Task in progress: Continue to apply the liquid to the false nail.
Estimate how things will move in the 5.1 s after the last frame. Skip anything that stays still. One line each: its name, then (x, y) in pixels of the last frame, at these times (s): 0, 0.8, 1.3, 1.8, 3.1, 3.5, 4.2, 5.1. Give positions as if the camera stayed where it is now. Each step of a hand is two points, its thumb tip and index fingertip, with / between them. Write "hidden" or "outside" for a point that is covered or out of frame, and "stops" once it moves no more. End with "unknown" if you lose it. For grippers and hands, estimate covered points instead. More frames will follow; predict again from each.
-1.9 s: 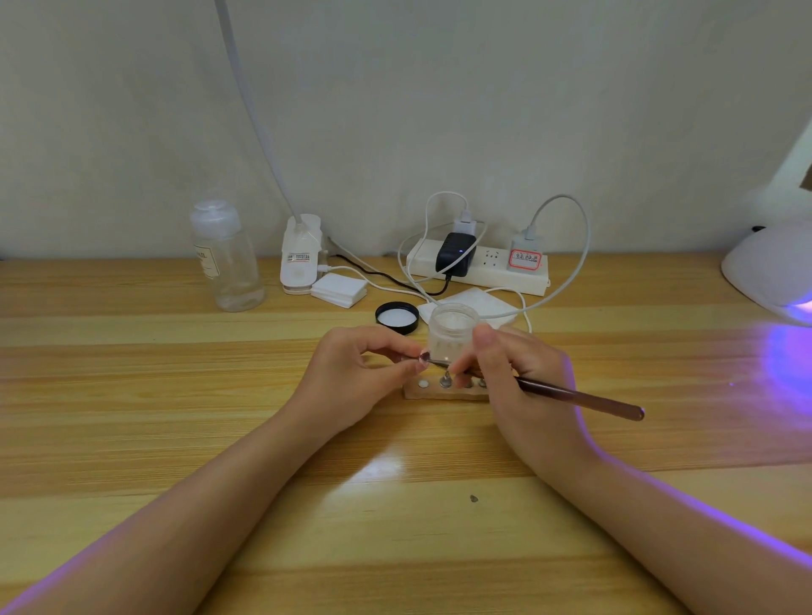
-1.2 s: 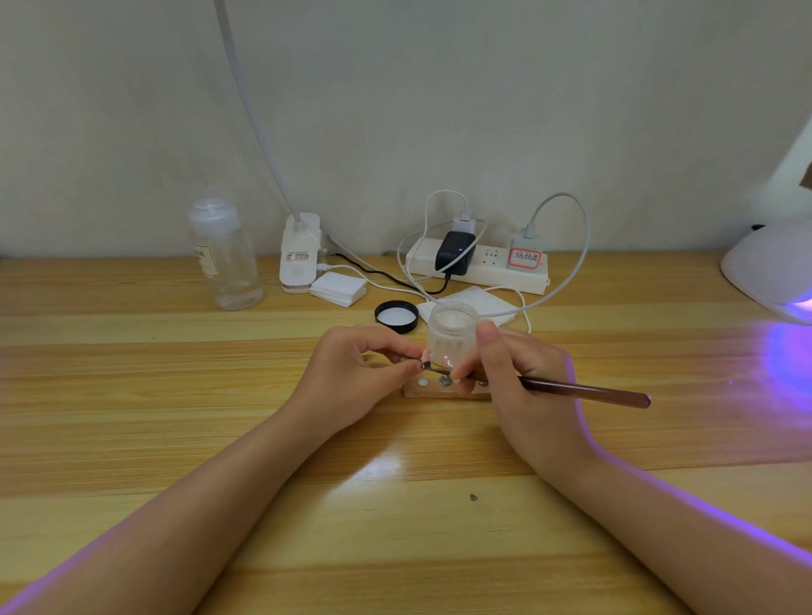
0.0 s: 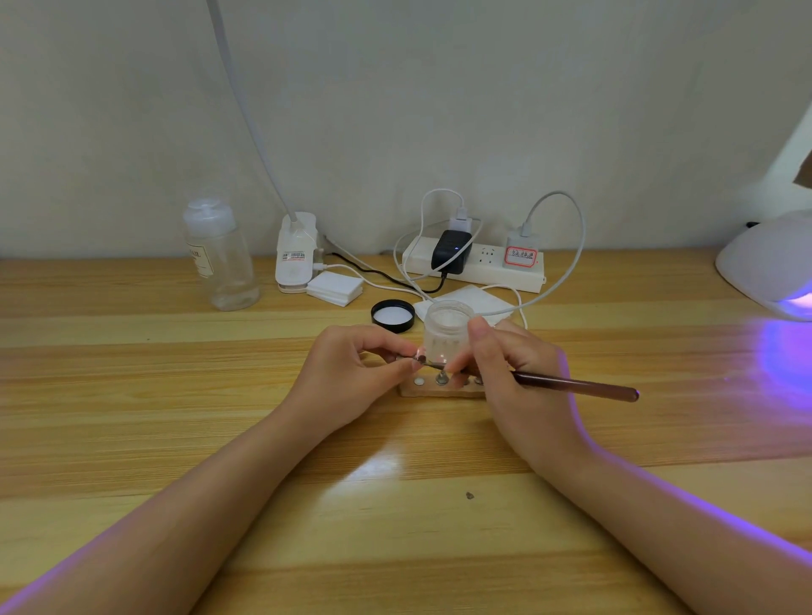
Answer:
brown-handled nail brush: (528, 379) (536, 381) (530, 263) (497, 257) (525, 387) (508, 400) (517, 394) (523, 393)
right hand: (474, 318)/(445, 371) (472, 323)/(452, 374) (457, 251)/(491, 281) (438, 262)/(472, 284) (459, 336)/(447, 354) (436, 360)/(433, 370) (453, 345)/(439, 363) (461, 339)/(439, 373)

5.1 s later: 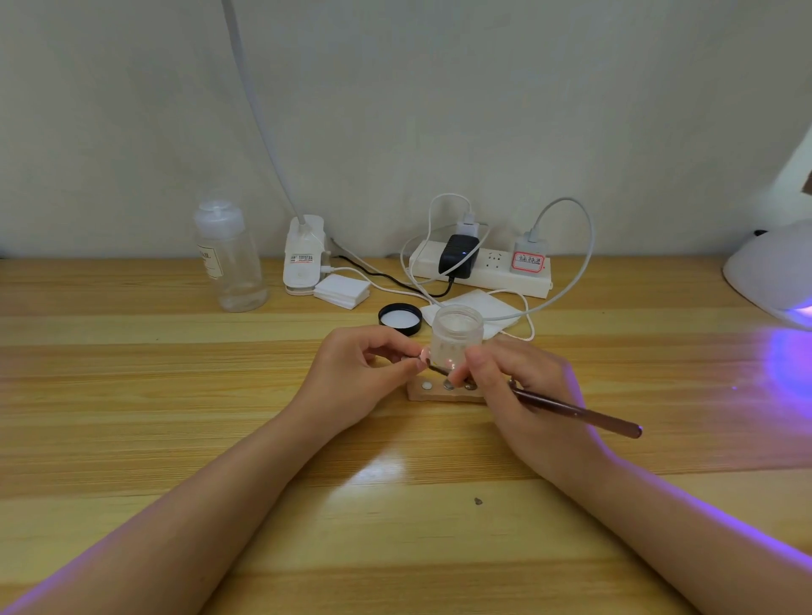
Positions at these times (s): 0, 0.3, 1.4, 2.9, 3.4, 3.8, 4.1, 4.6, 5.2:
brown-handled nail brush: (533, 398) (547, 394) (549, 393) (527, 396) (525, 391) (543, 388) (533, 386) (536, 382) (549, 384)
right hand: (471, 344)/(448, 378) (489, 338)/(458, 368) (492, 337)/(460, 377) (471, 339)/(451, 378) (472, 337)/(444, 366) (495, 328)/(461, 370) (482, 331)/(450, 366) (490, 325)/(457, 358) (509, 323)/(464, 364)

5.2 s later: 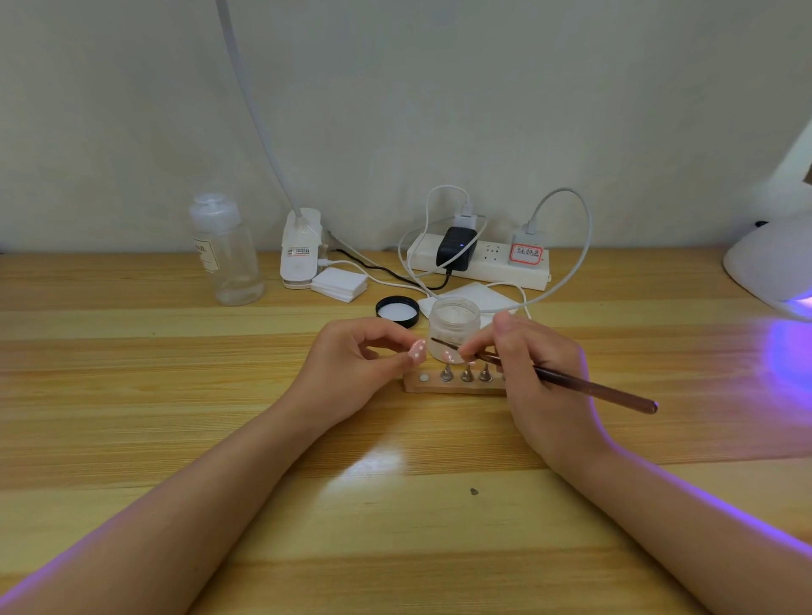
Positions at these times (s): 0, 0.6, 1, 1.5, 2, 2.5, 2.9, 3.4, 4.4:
brown-handled nail brush: (544, 374) (545, 383) (530, 387) (567, 370) (524, 365) (497, 380) (499, 385) (502, 390) (488, 258)
pink false nail on metal peg: (416, 351) (424, 352) (423, 351) (419, 342) (422, 358) (424, 364) stops
pink false nail on metal peg: (447, 368) (447, 368) (447, 368) (447, 368) (447, 368) (447, 368) (452, 367) (449, 359) (416, 329)
left hand: (427, 351)/(432, 344) (429, 355)/(435, 346) (427, 354)/(432, 349) (430, 346)/(430, 338) (432, 367)/(436, 353) (434, 373)/(434, 334) (435, 374)/(434, 337) (459, 376)/(459, 350) (421, 335)/(429, 325)
right hand: (505, 313)/(460, 355) (498, 320)/(458, 370) (478, 326)/(447, 372) (520, 299)/(477, 327) (453, 347)/(455, 328) (443, 369)/(447, 343) (439, 375)/(445, 347) (434, 359)/(444, 332) (426, 276)/(466, 290)

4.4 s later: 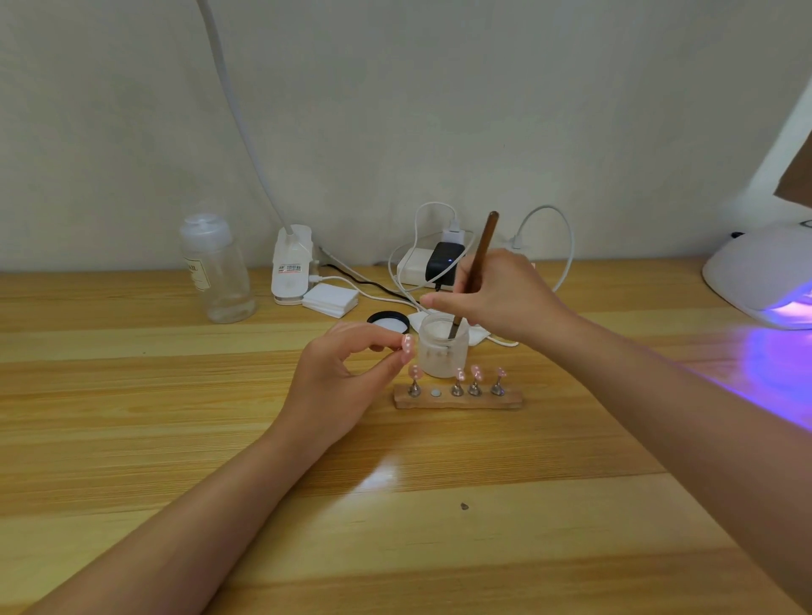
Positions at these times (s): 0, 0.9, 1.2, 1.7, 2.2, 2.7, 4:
brown-handled nail brush: (475, 275) (530, 268) (547, 264) (539, 336) (519, 371) (514, 370) (520, 368)
right hand: (415, 293)/(454, 306) (475, 257)/(502, 282) (490, 250)/(509, 280) (478, 295)/(463, 319) (484, 314)/(445, 353) (481, 318)/(443, 356) (492, 313)/(447, 350)

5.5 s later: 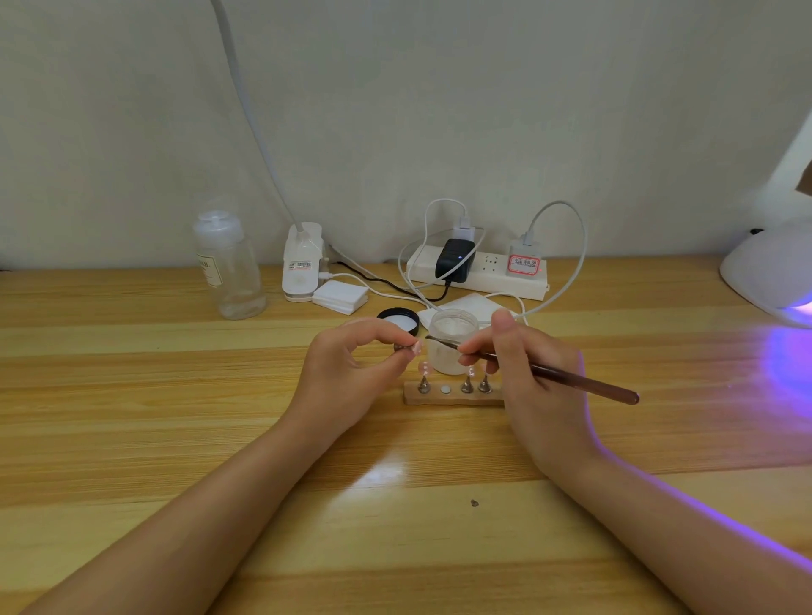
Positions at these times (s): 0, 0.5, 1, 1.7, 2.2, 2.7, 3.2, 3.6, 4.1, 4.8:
right hand: (500, 313)/(457, 347) (484, 318)/(448, 366) (476, 319)/(448, 352) (479, 319)/(447, 359) (482, 320)/(444, 358) (488, 309)/(450, 345) (504, 309)/(460, 349) (490, 317)/(446, 352) (499, 315)/(453, 349) (499, 316)/(452, 350)

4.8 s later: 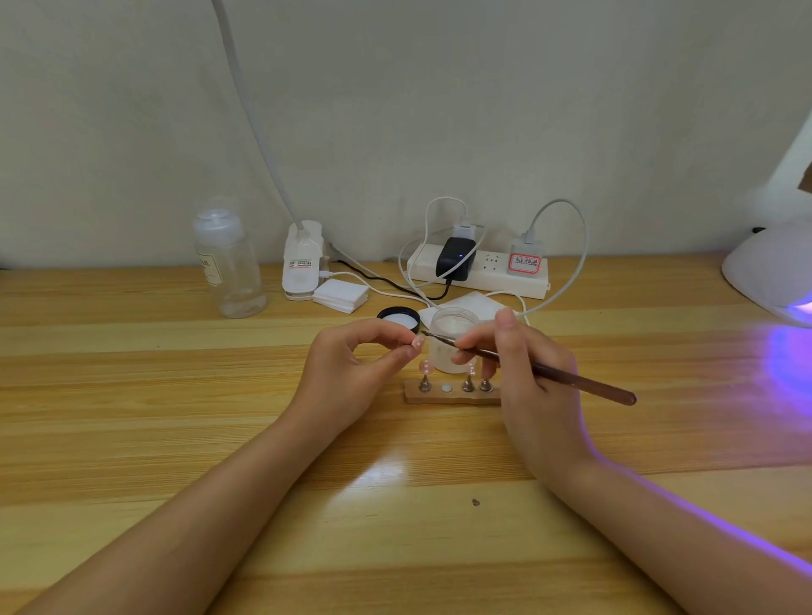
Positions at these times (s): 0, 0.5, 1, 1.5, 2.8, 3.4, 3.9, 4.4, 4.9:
brown-handled nail brush: (528, 365) (546, 366) (502, 362) (508, 365) (517, 379) (513, 381) (532, 362) (499, 267) (499, 266)
pink false nail on metal peg: (416, 342) (416, 339) (433, 351) (443, 351) (441, 377) stops
pink false nail on metal peg: (468, 378) (468, 378) (468, 378) (468, 378) (468, 378) (462, 359) (431, 347) (422, 339) (421, 341)
left hand: (426, 345)/(426, 339) (420, 348)/(427, 328) (435, 362)/(444, 328) (447, 374)/(452, 333) (440, 394)/(435, 350) (460, 383)/(459, 357) (432, 358)/(439, 341) (422, 350)/(430, 336) (422, 352)/(430, 340)
right hand: (500, 314)/(454, 349) (522, 309)/(469, 327) (423, 361)/(440, 325) (441, 353)/(454, 333) (457, 380)/(465, 360) (446, 361)/(457, 345) (461, 326)/(462, 317) (444, 267)/(474, 295) (459, 270)/(478, 287)

